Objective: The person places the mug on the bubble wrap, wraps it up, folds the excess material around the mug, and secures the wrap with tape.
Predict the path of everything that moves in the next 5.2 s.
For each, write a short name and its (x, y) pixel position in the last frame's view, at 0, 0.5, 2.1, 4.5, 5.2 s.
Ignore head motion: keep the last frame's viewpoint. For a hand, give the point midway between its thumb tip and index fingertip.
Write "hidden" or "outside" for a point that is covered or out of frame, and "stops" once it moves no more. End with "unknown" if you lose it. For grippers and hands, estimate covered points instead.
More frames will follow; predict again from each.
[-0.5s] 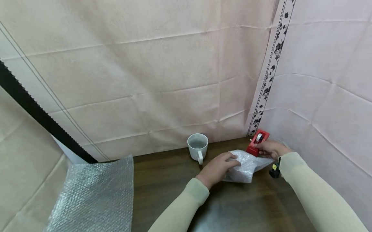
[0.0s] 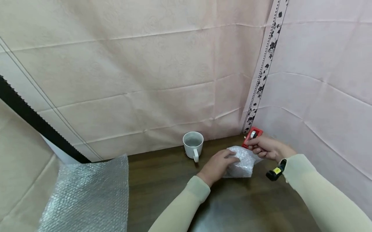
bubble-wrapped bundle: (242, 162) (239, 162) (240, 163) (236, 169) (238, 172)
left hand: (232, 163) (234, 162) (234, 166) (224, 173) (226, 161)
right hand: (245, 144) (239, 165) (255, 143) unknown

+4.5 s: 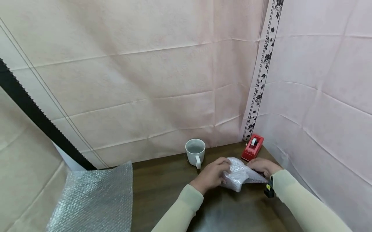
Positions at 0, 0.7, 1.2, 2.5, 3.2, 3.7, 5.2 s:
bubble-wrapped bundle: (237, 173) (240, 176) (241, 175) (241, 176) (246, 172) stops
left hand: (225, 178) (227, 166) (229, 171) (233, 177) (239, 174) stops

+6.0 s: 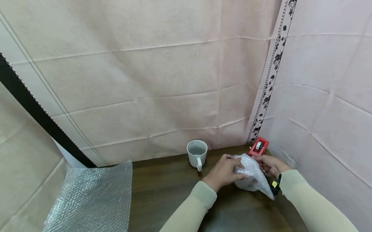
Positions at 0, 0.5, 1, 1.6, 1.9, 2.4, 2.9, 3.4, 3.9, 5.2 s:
bubble-wrapped bundle: (251, 173) (250, 174) (250, 176) (250, 178) (249, 179) (248, 180) (245, 178) (229, 169) (224, 160) (223, 158)
bubble wrap sheet: (94, 200) (94, 200) (94, 200) (94, 200) (94, 200) (94, 200) (94, 200) (94, 200) (94, 200) (90, 218)
left hand: (245, 174) (244, 175) (242, 179) (243, 179) (243, 181) (242, 179) (238, 175) (216, 168) (184, 169) (121, 191)

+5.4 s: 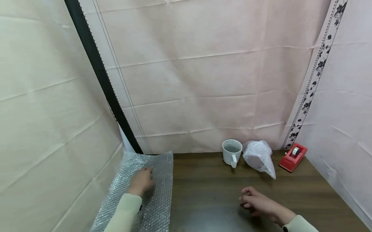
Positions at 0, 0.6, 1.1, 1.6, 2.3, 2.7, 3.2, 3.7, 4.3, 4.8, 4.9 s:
bubble wrap sheet: (140, 193) (141, 192) (153, 194) (166, 195) (175, 194) (173, 193) (182, 199) (198, 202) (214, 202) stops
left hand: (152, 176) (148, 183) (153, 184) (159, 196) (150, 182) (142, 186) (144, 190) (156, 197) (172, 198) stops
right hand: (241, 195) (216, 208) (211, 212) (210, 207) (208, 204) (207, 203) (219, 200) (236, 200) (247, 196) (243, 183) (240, 175)

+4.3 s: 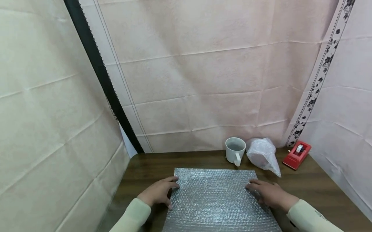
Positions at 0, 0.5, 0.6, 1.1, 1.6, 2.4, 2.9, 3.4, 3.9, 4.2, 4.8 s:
white mug: (235, 150) (235, 150) (235, 150) (235, 150) (234, 152) (234, 152) (226, 162) (221, 188) stops
right hand: (252, 196) (248, 182) (244, 174) (237, 157) (228, 147) (229, 147) (223, 157) (218, 183) stops

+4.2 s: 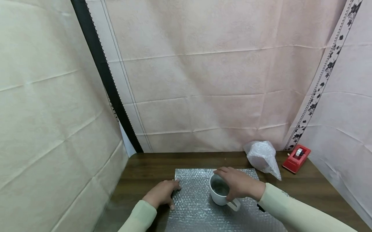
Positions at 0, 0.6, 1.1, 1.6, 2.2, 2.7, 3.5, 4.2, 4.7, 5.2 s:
bubble wrap sheet: (220, 203) (219, 205) (219, 206) (219, 208) (218, 209) (219, 209) (218, 209) (214, 208) (223, 207) (230, 203)
left hand: (177, 199) (177, 199) (177, 198) (185, 190) (205, 187) (207, 187) (206, 188) (173, 206) (185, 184) (206, 169)

